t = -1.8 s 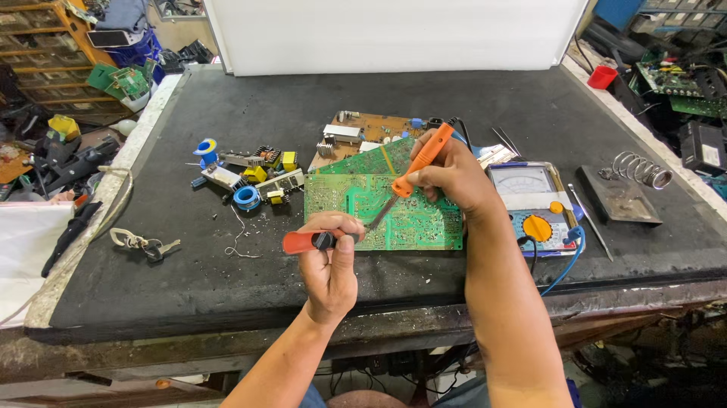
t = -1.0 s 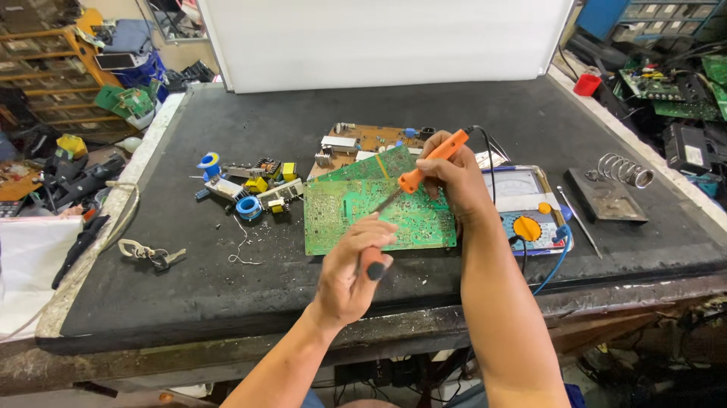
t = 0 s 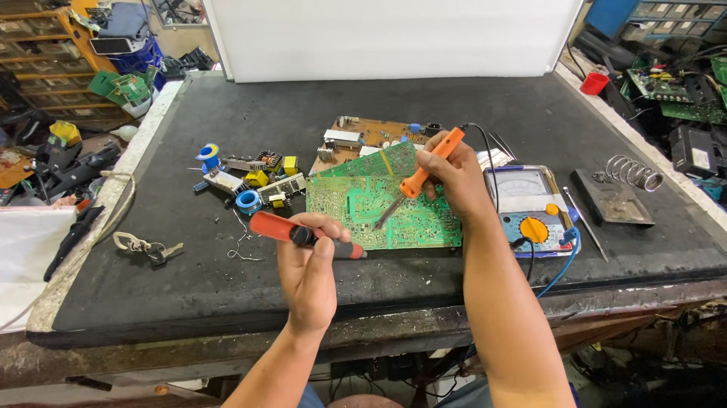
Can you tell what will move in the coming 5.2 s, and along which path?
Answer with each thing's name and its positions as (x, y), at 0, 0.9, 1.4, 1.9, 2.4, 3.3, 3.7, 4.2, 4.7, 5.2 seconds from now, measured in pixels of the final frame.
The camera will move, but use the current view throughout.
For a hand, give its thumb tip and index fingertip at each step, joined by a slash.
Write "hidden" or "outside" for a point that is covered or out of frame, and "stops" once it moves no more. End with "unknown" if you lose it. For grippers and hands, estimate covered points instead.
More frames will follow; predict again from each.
orange soldering iron: (421, 175) (419, 177) (418, 176) (422, 177) (421, 175) (417, 175) (415, 174) (407, 171) stops
red and black desoldering pump: (311, 238) (330, 230) (337, 233) (354, 238) (326, 257) (329, 224) (335, 225) (331, 229) (331, 233) (337, 237)
left hand: (325, 237)/(325, 225) (349, 228)/(351, 223) (357, 230)/(358, 226) (366, 238)/(374, 226) (320, 246)/(342, 259) (347, 224)/(351, 215) (352, 223)/(356, 217) (350, 226)/(354, 221) (349, 231)/(353, 225) (358, 234)/(358, 228)
right hand: (421, 151)/(424, 157) (416, 158)/(420, 159) (414, 161)/(418, 159) (418, 156)/(423, 159) (420, 156)/(429, 160) (414, 159)/(418, 159) (409, 159)/(413, 160) (398, 158)/(403, 157) stops

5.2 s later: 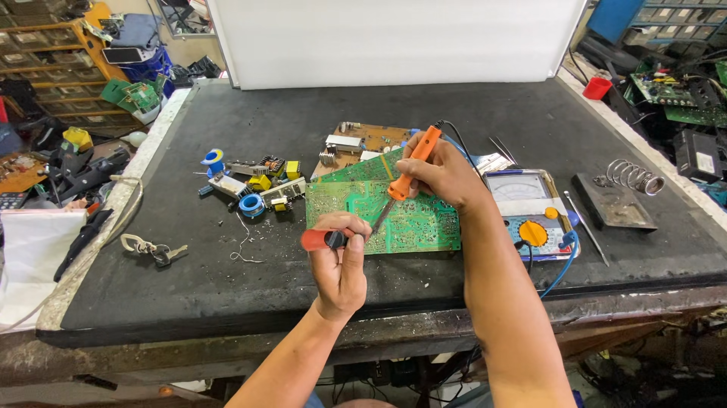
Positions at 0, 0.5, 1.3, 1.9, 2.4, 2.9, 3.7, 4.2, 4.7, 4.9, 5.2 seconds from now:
orange soldering iron: (407, 178) (409, 179) (454, 239) (435, 277) (448, 206) (413, 195) (421, 197) (416, 197) (410, 196) stops
red and black desoldering pump: (336, 239) (358, 251) (290, 281) (297, 256) (286, 253) (287, 251) (222, 245) (275, 238) (301, 238) (303, 240) (307, 239)
left hand: (356, 236)/(356, 230) (374, 246)/(373, 234) (265, 258)/(303, 291) (302, 240)/(302, 227) (290, 232)/(291, 224) (293, 231)/(295, 224) (236, 257)/(223, 260) (293, 240)/(292, 236) (318, 232)/(318, 229) (322, 237)/(321, 231) (325, 235)/(324, 232)
right hand: (397, 164)/(400, 163) (401, 159)/(405, 161) (454, 243)/(461, 235) (435, 281)/(442, 272) (462, 188)/(449, 199) (409, 181)/(415, 183) (421, 183)/(427, 184) (415, 182)/(420, 185) (407, 182)/(413, 185) stops

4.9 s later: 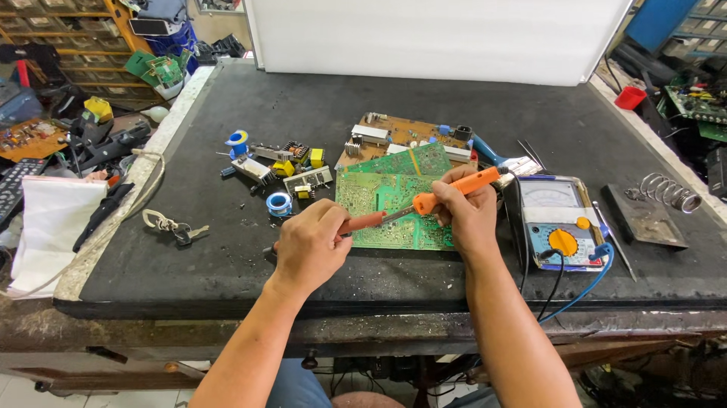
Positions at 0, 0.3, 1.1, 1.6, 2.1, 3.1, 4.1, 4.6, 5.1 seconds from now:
orange soldering iron: (438, 197) (435, 198) (434, 199) (433, 200) (430, 197) (423, 175) (419, 180) stops
right hand: (436, 183)/(441, 186) (434, 183)/(438, 186) (432, 187)/(436, 188) (431, 194)/(435, 190) (425, 196)/(432, 187) (421, 178)/(420, 167) (416, 182)/(414, 172) stops

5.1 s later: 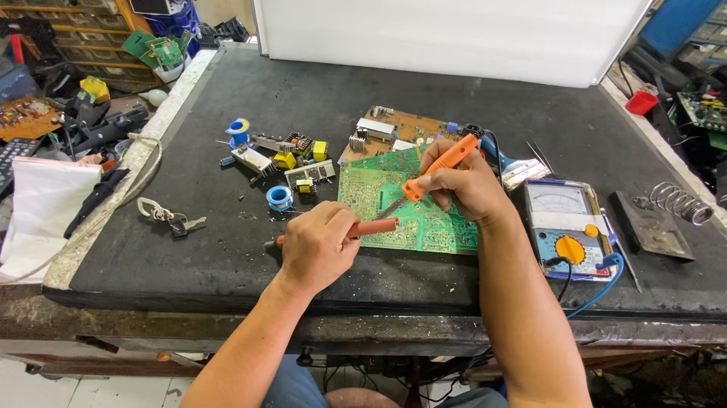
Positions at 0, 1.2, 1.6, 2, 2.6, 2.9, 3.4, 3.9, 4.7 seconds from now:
red and black desoldering pump: (332, 233) (333, 235) (332, 235) (332, 234) (334, 234) (335, 234) (334, 236) (325, 282) (300, 226)
left hand: (353, 225)/(354, 226) (352, 228)/(355, 228) (352, 230)/(355, 228) (351, 229)/(354, 226) (356, 230)/(358, 227) (355, 231)/(358, 229) (352, 233)/(357, 231) (349, 292)/(354, 282) (320, 231)/(311, 201)
right hand: (422, 183)/(421, 171) (425, 180)/(427, 169) (422, 184)/(423, 172) (426, 181)/(427, 170) (425, 184)/(426, 172) (425, 183)/(426, 173) (424, 182)/(427, 171) (428, 184)/(437, 180) (427, 187)/(434, 180)

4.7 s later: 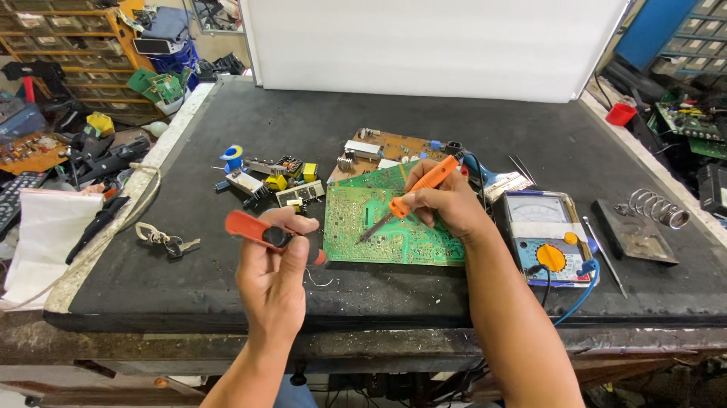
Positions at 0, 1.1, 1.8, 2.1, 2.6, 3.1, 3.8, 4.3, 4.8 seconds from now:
orange soldering iron: (411, 197) (411, 195) (411, 196) (411, 197) (411, 197) (410, 197) (427, 184) (411, 194) (410, 197)
red and black desoldering pump: (279, 239) (285, 221) (297, 225) (302, 229) (303, 231) (309, 233) (339, 250) (312, 284) (290, 240)
left hand: (298, 242)/(290, 215) (287, 221)/(293, 197) (315, 223)/(313, 213) (320, 225)/(315, 209) (323, 226)/(320, 216) (329, 229)/(330, 223) (357, 250)/(358, 238) (302, 265)/(328, 275) (305, 238)/(303, 220)
right hand: (405, 200)/(411, 193) (409, 196)/(410, 186) (409, 197)/(410, 186) (407, 198)/(409, 187) (408, 197)/(409, 186) (407, 199)/(408, 188) (423, 179)/(427, 172) (406, 194)/(413, 190) (405, 199)/(409, 189)

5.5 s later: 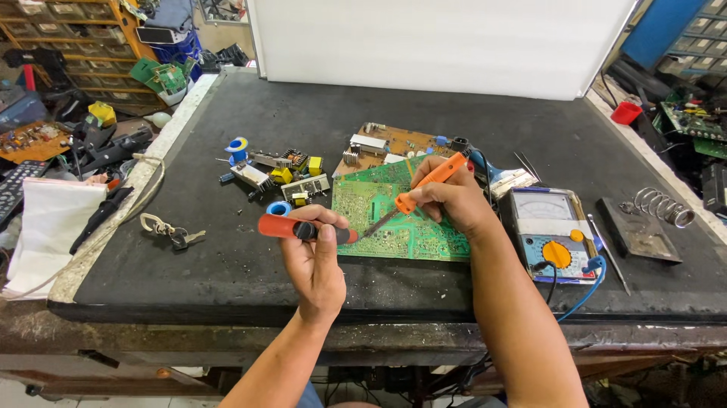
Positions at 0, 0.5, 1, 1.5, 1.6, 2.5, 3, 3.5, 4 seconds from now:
orange soldering iron: (417, 194) (432, 184) (422, 190) (420, 191) (419, 191) (419, 191) (419, 191) (463, 168) (442, 261)
red and black desoldering pump: (310, 231) (339, 243) (316, 283) (303, 241) (308, 238) (321, 237) (333, 238) (321, 240) (308, 275)
left hand: (325, 227)/(325, 216) (359, 240)/(366, 230) (299, 270)/(337, 305) (324, 240)/(324, 230) (327, 235)/(329, 227) (341, 233)/(343, 227) (352, 235)/(354, 229) (346, 250)/(358, 244) (302, 258)/(321, 264)
right hand: (415, 196)/(413, 185) (430, 179)/(432, 171) (415, 182)/(424, 184) (413, 182)/(417, 182) (413, 182)/(416, 182) (413, 183)/(417, 182) (413, 187)/(415, 184) (469, 156)/(469, 157) (435, 266)/(443, 256)

